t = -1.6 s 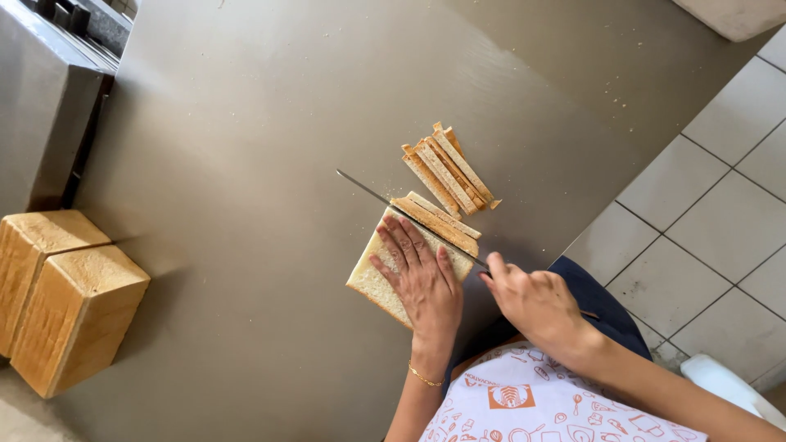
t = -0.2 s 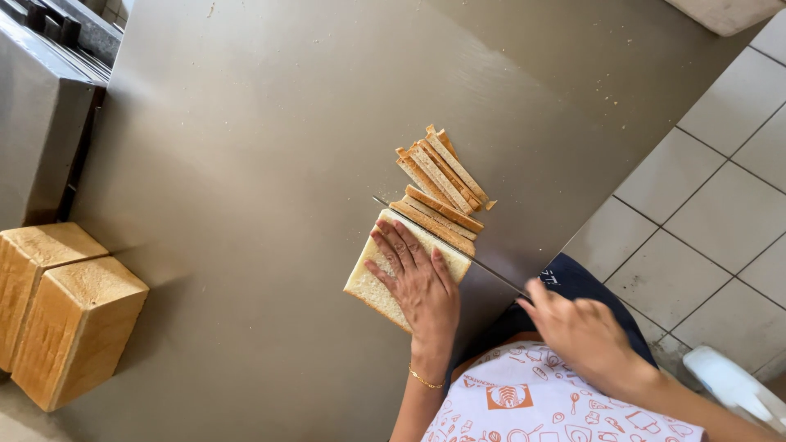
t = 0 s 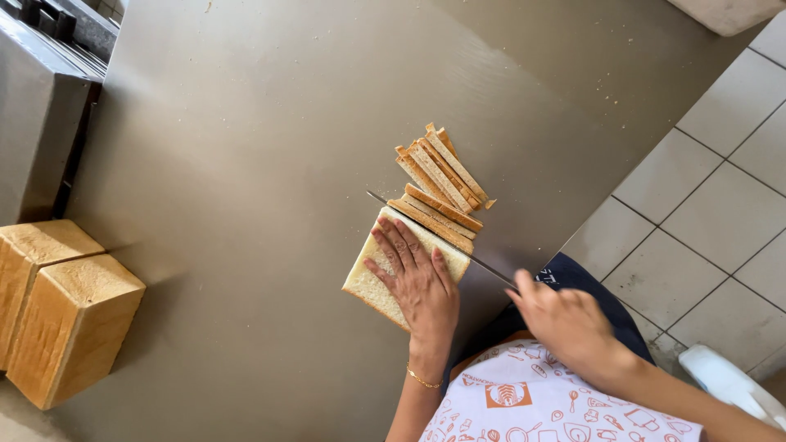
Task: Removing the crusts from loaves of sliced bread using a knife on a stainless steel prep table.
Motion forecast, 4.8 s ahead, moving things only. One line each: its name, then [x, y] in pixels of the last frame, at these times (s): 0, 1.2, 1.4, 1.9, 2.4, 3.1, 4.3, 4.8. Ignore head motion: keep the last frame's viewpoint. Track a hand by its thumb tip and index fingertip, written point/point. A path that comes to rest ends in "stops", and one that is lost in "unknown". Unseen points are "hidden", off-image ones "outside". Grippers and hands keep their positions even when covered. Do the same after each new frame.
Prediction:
long serrated bread knife with black handle: [464, 253] [481, 261] [444, 236] [477, 257] [485, 262] [480, 257] [470, 247] [447, 232]
right hand: [515, 290]/[535, 288] [531, 305]/[551, 293] [490, 275]/[499, 262] [524, 300]/[534, 285] [532, 300]/[553, 297] [529, 299]/[539, 287] [514, 284]/[522, 273] [492, 268]/[498, 256]

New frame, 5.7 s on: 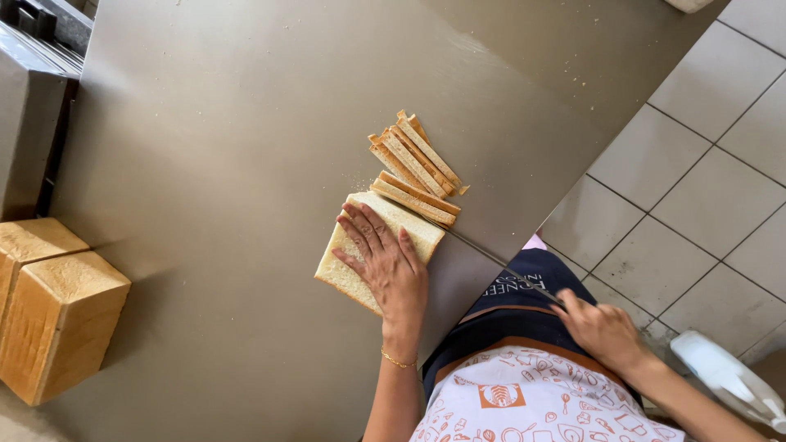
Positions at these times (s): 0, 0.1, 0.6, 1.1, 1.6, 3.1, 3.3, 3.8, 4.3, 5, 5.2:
long serrated bread knife with black handle: [504, 264] [515, 274] [458, 211] [426, 184] [391, 182] [416, 245] [404, 237] [398, 230] [423, 246] [415, 236] [401, 228]
left hand: [402, 231]/[361, 206] [402, 233]/[357, 209] [300, 207]/[339, 191] [318, 254]/[351, 240] [336, 311]/[341, 276] [398, 243]/[362, 214] stops
right hand: [561, 307]/[567, 298] [573, 314]/[579, 307] [485, 275]/[491, 269] [439, 250]/[446, 244] [434, 228]/[445, 224] [474, 288]/[484, 280] [464, 282]/[477, 275] [454, 273]/[469, 263] [478, 292]/[494, 287] [467, 279]/[481, 271] [455, 275]/[461, 255]

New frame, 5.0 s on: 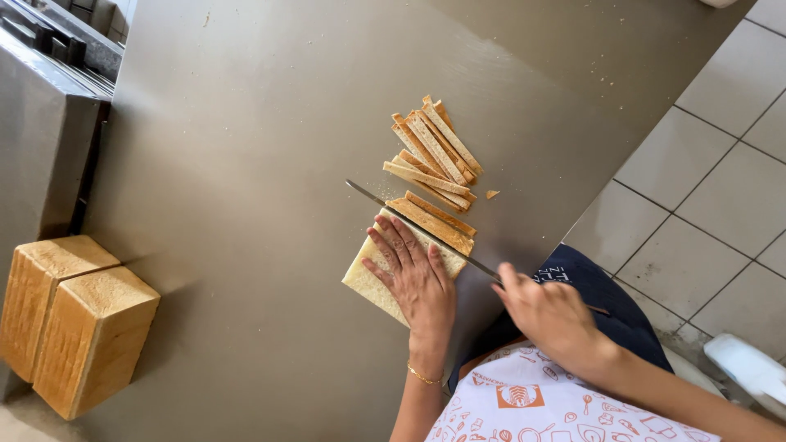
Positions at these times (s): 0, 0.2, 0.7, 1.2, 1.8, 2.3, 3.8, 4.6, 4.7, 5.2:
long serrated bread knife with black handle: [445, 243] [430, 235] [440, 239] [471, 256] [480, 262] [473, 256] [483, 260] [463, 245] [443, 231] [476, 252]
right hand: [501, 285]/[516, 276] [489, 282]/[493, 260] [496, 278]/[509, 268] [521, 298]/[538, 293] [530, 304]/[548, 295] [524, 296]/[542, 292] [532, 299]/[550, 296] [509, 285]/[516, 271] [491, 271]/[498, 256] [523, 293]/[530, 281]

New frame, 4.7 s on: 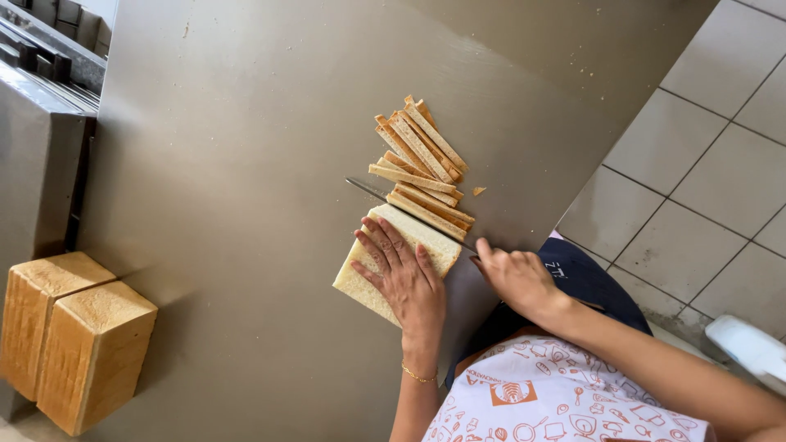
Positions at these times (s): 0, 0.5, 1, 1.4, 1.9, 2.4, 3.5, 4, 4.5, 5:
long serrated bread knife with black handle: [435, 228] [469, 247] [477, 249] [434, 225] [532, 280] [495, 227] [389, 189] [442, 218] [451, 260] [440, 259]
stack of white bread slices: [394, 266] [393, 264] [394, 265] [394, 264] [392, 265] [391, 265] [403, 278] [388, 284] stops
left hand: [418, 246]/[381, 218] [416, 245]/[379, 217] [414, 246]/[378, 218] [415, 244]/[378, 217] [412, 247]/[372, 224] [310, 232]/[336, 209] [369, 311]/[382, 280] [389, 293]/[339, 278] [412, 259]/[370, 235] [415, 256]/[374, 233]
right hand: [484, 266]/[491, 251] [517, 286]/[524, 274] [522, 286]/[529, 273] [482, 257]/[486, 241] [596, 322]/[601, 313] [544, 268]/[546, 261] [419, 225]/[424, 215] [503, 271]/[508, 260] [513, 309]/[520, 288] [502, 300]/[509, 287]

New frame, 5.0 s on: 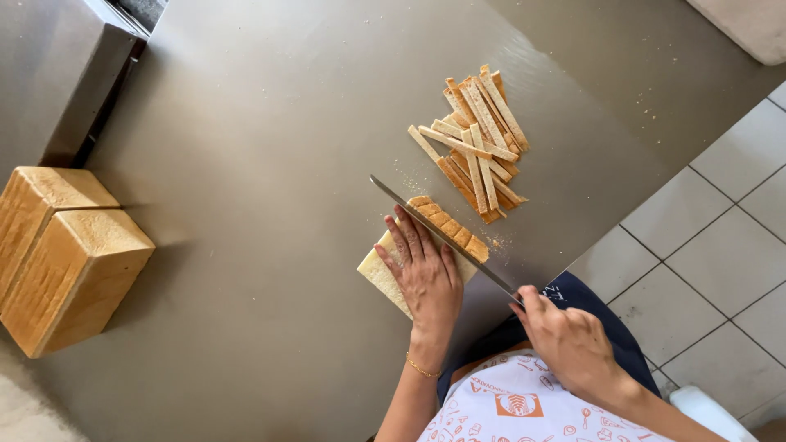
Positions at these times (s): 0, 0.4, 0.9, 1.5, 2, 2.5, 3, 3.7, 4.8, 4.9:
long serrated bread knife with black handle: [465, 254] [484, 271] [457, 246] [451, 240] [444, 233] [465, 249] [488, 266] [489, 265] [474, 251] [492, 265]
right hand: [518, 306]/[529, 295] [538, 325]/[548, 314] [513, 299]/[526, 287] [505, 290]/[520, 279] [495, 281]/[505, 269] [512, 292]/[528, 286] [533, 314]/[553, 306] [533, 309]/[552, 305] [520, 298]/[526, 283] [539, 313]/[545, 297]

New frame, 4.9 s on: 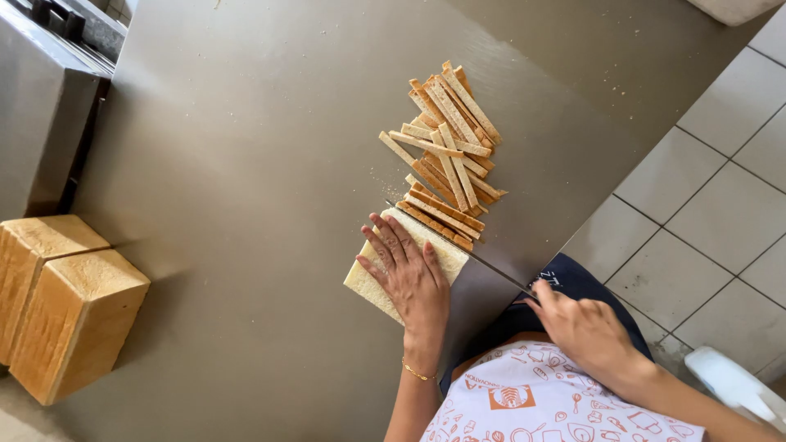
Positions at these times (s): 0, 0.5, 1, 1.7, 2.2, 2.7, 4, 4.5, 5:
long serrated bread knife with black handle: [481, 262] [450, 240] [440, 233] [439, 231] [467, 249] [483, 257] [527, 283] [513, 216] [522, 109]
left hand: [427, 244]/[389, 215] [427, 245]/[390, 216] [427, 246]/[391, 216] [427, 246]/[390, 216] [425, 246]/[389, 216] [425, 243]/[387, 216] [424, 242]/[384, 216] [395, 258]/[360, 231] [348, 319]/[360, 327]
right hand: [534, 304]/[538, 287] [498, 280]/[506, 272] [487, 272]/[491, 259] [486, 269]/[491, 258] [512, 287]/[517, 275] [530, 297]/[537, 286] [588, 330]/[591, 320] [570, 269]/[569, 261] [566, 165]/[566, 124]

